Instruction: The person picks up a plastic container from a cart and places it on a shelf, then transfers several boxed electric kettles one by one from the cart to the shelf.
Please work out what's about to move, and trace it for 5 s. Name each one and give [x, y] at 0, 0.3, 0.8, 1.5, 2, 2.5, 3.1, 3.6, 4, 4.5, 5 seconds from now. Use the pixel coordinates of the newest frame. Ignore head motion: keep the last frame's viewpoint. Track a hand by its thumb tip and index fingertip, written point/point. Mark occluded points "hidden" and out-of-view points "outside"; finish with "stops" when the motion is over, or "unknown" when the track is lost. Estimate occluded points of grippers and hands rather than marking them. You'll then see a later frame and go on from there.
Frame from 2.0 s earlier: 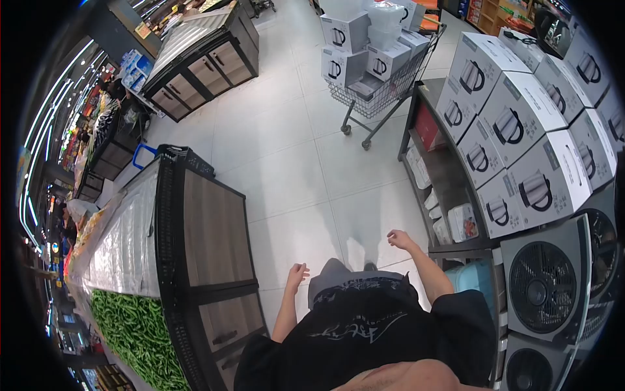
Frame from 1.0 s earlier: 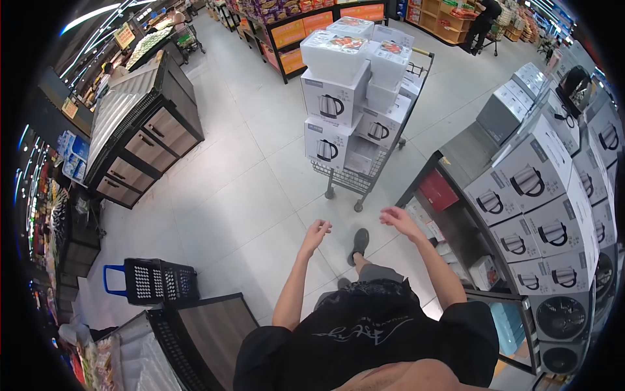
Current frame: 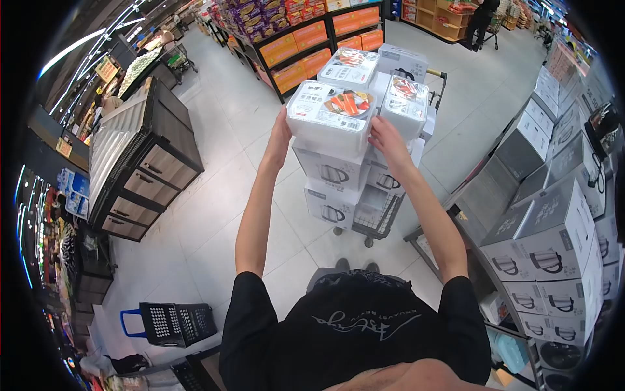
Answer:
wrapped pack of plastic food containers: [330, 115] [332, 115] [331, 114] [365, 225] [400, 267] [453, 295] [477, 330] [489, 323] [500, 315] stops
left hand: [283, 107]/[298, 105] [284, 109]/[300, 105] [281, 106]/[297, 104] [308, 197]/[331, 194] [380, 243]/[389, 248] [446, 288]/[448, 284] [476, 327]/[471, 316] [431, 309]/[418, 298] [382, 317]/[366, 313] [379, 321]/[365, 317] [391, 321]/[377, 318]
right hand: [375, 119]/[376, 118] [368, 122]/[375, 120] [363, 123]/[373, 120] [406, 243]/[415, 214] [424, 298]/[442, 283] [477, 335]/[474, 326] [482, 350]/[477, 344] [489, 336]/[483, 333] [504, 322]/[498, 320] [508, 318]/[502, 316] [508, 322]/[497, 321]

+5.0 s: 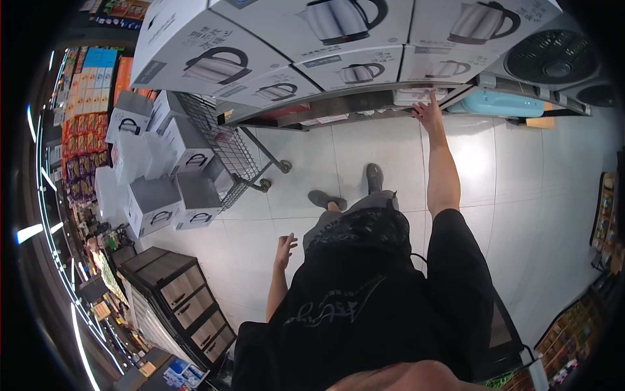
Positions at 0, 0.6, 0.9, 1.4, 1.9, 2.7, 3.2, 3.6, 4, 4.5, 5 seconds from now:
wrapped pack of plastic food containers: [110, 191] [110, 191] [110, 191] [110, 191] [108, 190] [95, 220] [143, 206] [242, 185] [300, 181] [344, 145] [367, 104]
left hand: [292, 234]/[291, 237] [251, 227]/[257, 229] [143, 236]/[149, 233] [98, 218]/[112, 217] [98, 215]/[113, 212] [95, 250]/[102, 241] [121, 238]/[130, 226] [213, 194]/[223, 187] [271, 178]/[279, 171] [281, 172]/[283, 173] [252, 230]/[252, 235]
right hand: [431, 93]/[427, 102] [361, 179]/[364, 177] [326, 173]/[332, 171] [299, 182]/[304, 180] [338, 184]/[344, 183] [340, 188]/[346, 186] [232, 195]/[235, 189] [261, 198]/[265, 183] [309, 198]/[319, 186] [353, 157]/[354, 152] [368, 104]/[372, 105]

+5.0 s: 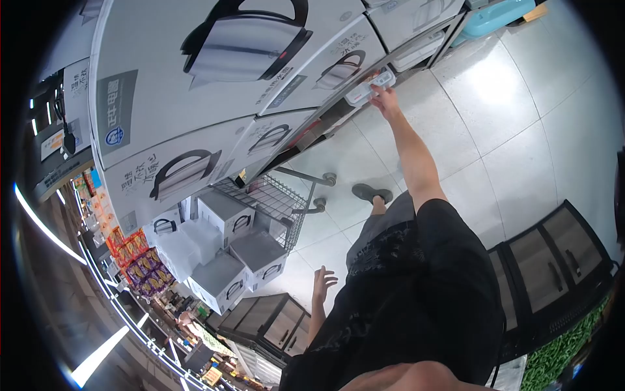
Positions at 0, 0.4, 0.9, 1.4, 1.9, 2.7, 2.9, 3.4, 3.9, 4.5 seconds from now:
wrapped pack of plastic food containers: [182, 250] [182, 250] [182, 250] [182, 250] [182, 250] [175, 250] [174, 252] [174, 267] [270, 249] [351, 187]
left hand: [323, 267]/[326, 270] [323, 263]/[326, 265] [323, 255]/[326, 256] [310, 245]/[314, 244] [179, 287]/[198, 268] [172, 272]/[186, 258] [172, 273]/[185, 259] [183, 295]/[192, 279] [265, 288]/[274, 271] [332, 226]/[333, 215]
right hand: [372, 87]/[377, 85] [373, 80]/[380, 78] [374, 82]/[388, 83] [369, 169]/[374, 162] [374, 186]/[375, 181] [412, 190]/[412, 187] [401, 186]/[401, 182] [394, 190]/[395, 182] [292, 267]/[291, 242] [361, 206]/[363, 195]

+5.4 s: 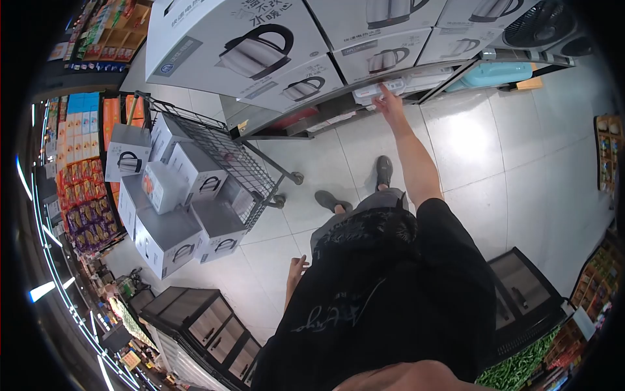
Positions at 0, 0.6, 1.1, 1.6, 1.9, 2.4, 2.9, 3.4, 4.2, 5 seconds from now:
wrapped pack of plastic food containers: [163, 187] [163, 187] [163, 187] [163, 187] [163, 187] [155, 192] [148, 197] [208, 213] [307, 176] [324, 115]
left hand: [305, 255]/[301, 258] [305, 251]/[304, 254] [307, 248]/[304, 252] [278, 220]/[278, 223] [166, 203]/[187, 197] [160, 193]/[180, 189] [160, 203]/[173, 194] [228, 234]/[236, 222] [309, 195]/[305, 189] [290, 253]/[293, 255]
right hand: [381, 86]/[382, 87] [384, 81]/[385, 82] [385, 81]/[383, 84] [378, 110]/[376, 112] [390, 172]/[393, 172] [384, 186]/[385, 184] [375, 180]/[378, 176] [278, 205]/[278, 188] [334, 179]/[336, 170] [340, 117]/[340, 114]

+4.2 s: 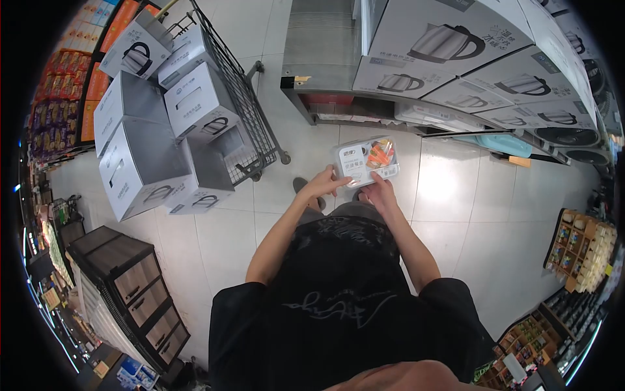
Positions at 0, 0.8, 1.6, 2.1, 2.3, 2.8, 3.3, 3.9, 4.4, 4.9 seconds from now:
wrapped pack of plastic food containers: [367, 161] [375, 113] [373, 106] stops
white electric kettle box: [143, 169] [143, 169] [143, 169] [143, 169] [143, 169] [143, 169] [141, 164] [141, 166] [143, 184] [187, 195]
left hand: [349, 180]/[335, 172] [280, 233]/[278, 235] [287, 240]/[285, 242] [264, 228]/[264, 230] [236, 221]/[237, 221] [133, 222]/[140, 208] [130, 200]/[136, 185] [130, 203]/[137, 187] [134, 222]/[140, 208] [171, 241]/[173, 221]
right hand: [373, 174]/[370, 166] [378, 119]/[376, 117] [381, 109]/[374, 108] [322, 190]/[326, 181] [298, 195]/[300, 186] [162, 166]/[166, 150] [154, 157]/[163, 144] [157, 156]/[164, 145] [159, 177]/[165, 165] [225, 196]/[225, 173]

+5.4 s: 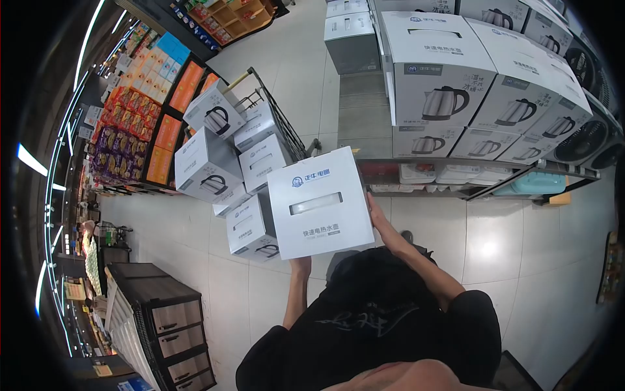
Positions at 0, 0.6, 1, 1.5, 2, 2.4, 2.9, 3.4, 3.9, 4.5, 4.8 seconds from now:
white electric kettle box: [319, 203] [335, 150] [349, 132] [355, 130] [359, 116] [359, 112] [355, 116] stops
left hand: [292, 235]/[296, 223] [301, 177]/[307, 168] [312, 147]/[323, 143] [317, 153]/[328, 148] [341, 154]/[336, 141] [342, 149]/[339, 137] [336, 171]/[330, 163] [219, 212]/[217, 212] [207, 194]/[202, 193] [208, 193]/[205, 188] [209, 194]/[207, 189]
right hand: [372, 209]/[369, 194] [378, 162]/[378, 152] [385, 144]/[379, 140] [373, 177]/[384, 160] [384, 151]/[390, 155] [386, 146]/[392, 150] [371, 198]/[374, 199] [305, 211]/[306, 204] [229, 188]/[233, 160] [225, 185]/[227, 154] [227, 185]/[228, 155]

